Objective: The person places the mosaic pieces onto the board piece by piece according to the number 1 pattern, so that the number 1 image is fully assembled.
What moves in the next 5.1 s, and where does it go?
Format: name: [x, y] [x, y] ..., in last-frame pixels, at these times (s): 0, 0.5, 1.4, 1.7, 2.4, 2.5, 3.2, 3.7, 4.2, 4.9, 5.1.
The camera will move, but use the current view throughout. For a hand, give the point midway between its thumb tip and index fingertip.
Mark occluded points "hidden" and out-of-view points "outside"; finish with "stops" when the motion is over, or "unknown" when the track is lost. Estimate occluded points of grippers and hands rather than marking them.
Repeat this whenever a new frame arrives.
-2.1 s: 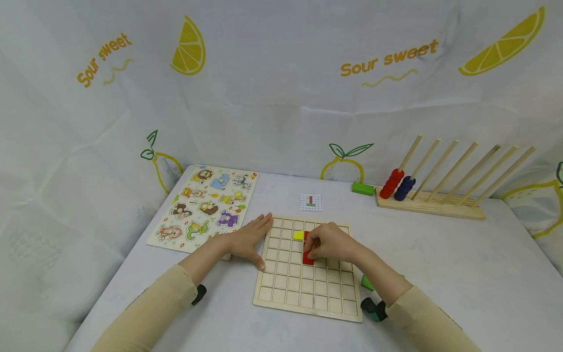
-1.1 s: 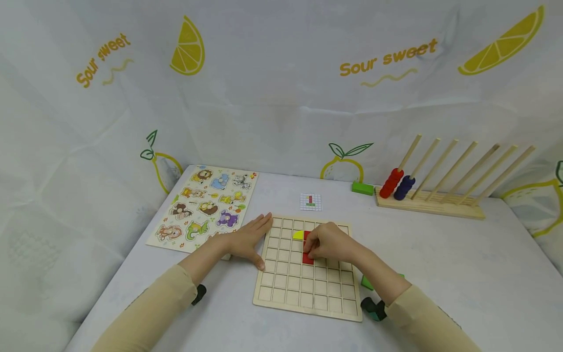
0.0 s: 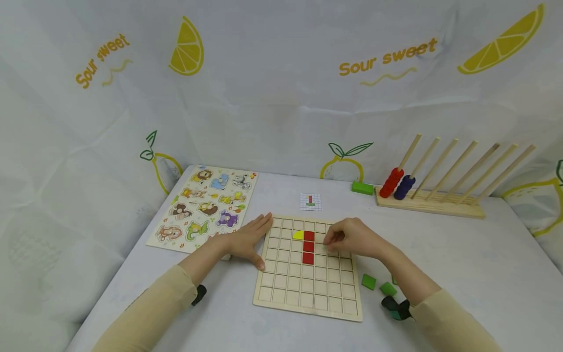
green square tile: [369, 282] [369, 282] [369, 282] [369, 282] [368, 282] [368, 282] [367, 281] [365, 280] [364, 279] [360, 264] [353, 260]
right hand: [334, 250] [358, 255] [375, 278] [376, 281] [376, 283] [376, 283] [376, 281] [375, 280] [373, 282] [368, 266] [361, 262]

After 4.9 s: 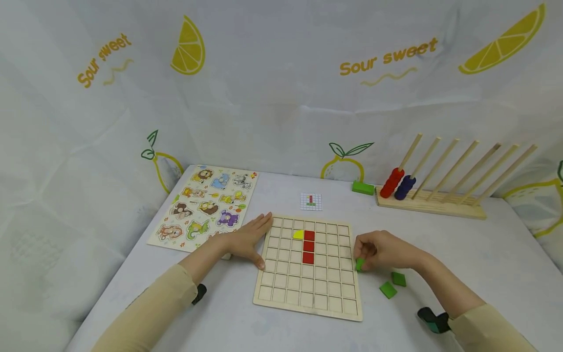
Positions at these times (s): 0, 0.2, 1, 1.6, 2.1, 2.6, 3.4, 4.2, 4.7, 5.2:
green square tile: [360, 264] [353, 260] [325, 248] [307, 249] [296, 256] [295, 264] stops
right hand: [368, 266] [361, 262] [330, 247] [311, 249] [301, 253] [301, 262] [300, 266] [300, 261] [312, 252] [336, 245]

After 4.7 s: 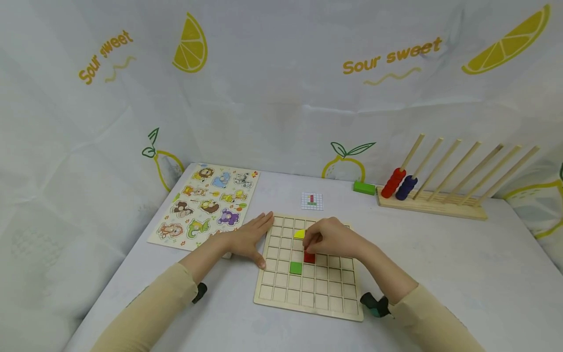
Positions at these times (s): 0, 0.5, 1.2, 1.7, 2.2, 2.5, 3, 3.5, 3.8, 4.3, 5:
green square tile: [389, 290] [389, 290] [389, 290] [389, 290] [389, 290] [389, 289] [387, 287] [385, 285] [384, 284] [376, 275] [371, 270]
right hand: [314, 252] [338, 245] [370, 258] [389, 280] [392, 293] [391, 296] [389, 294] [388, 293] [388, 290] [381, 280] [377, 273]

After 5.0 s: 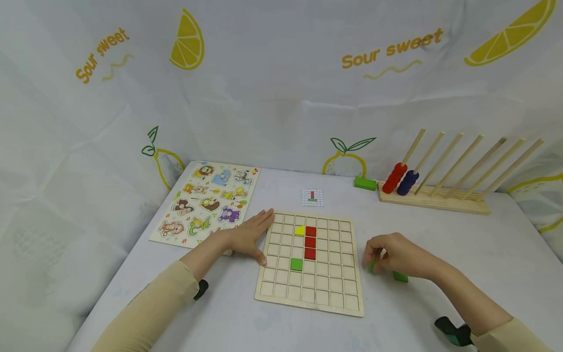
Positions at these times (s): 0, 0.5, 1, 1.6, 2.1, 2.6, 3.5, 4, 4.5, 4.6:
green square tile: [371, 266] [364, 262] [354, 259] [340, 253] [327, 246] [314, 246] [309, 265] stops
right hand: [378, 269] [372, 265] [363, 262] [348, 255] [333, 250] [321, 248] [315, 266] [313, 268] [314, 266] [315, 264]

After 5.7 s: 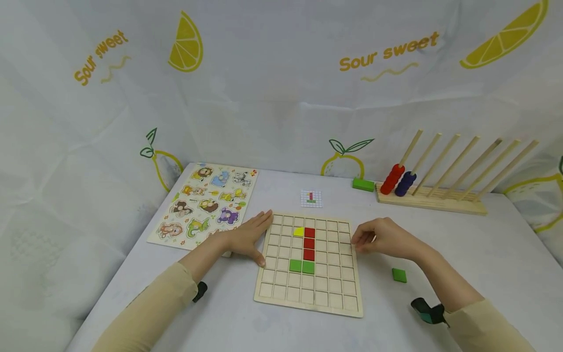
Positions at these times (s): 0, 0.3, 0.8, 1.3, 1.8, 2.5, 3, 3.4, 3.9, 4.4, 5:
green square tile: [399, 276] [399, 276] [399, 276] [399, 276] [398, 275] [397, 274] [395, 271] [390, 269] [374, 264] [354, 259] [332, 260]
right hand: [363, 250] [374, 254] [389, 265] [403, 272] [406, 276] [405, 277] [403, 274] [396, 270] [381, 264] [363, 258] [338, 259]

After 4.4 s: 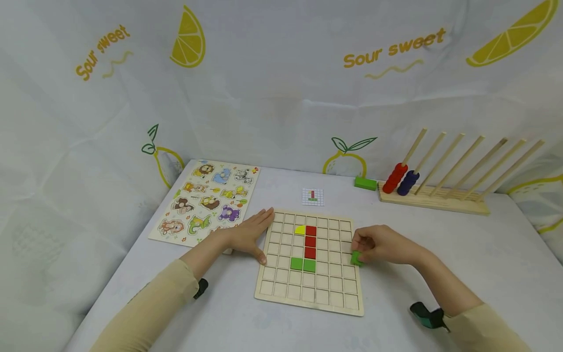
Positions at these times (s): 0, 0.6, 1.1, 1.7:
green square tile: [356, 258] [334, 259] [324, 262] [322, 267]
right hand: [364, 258] [340, 258] [330, 262] [328, 267]

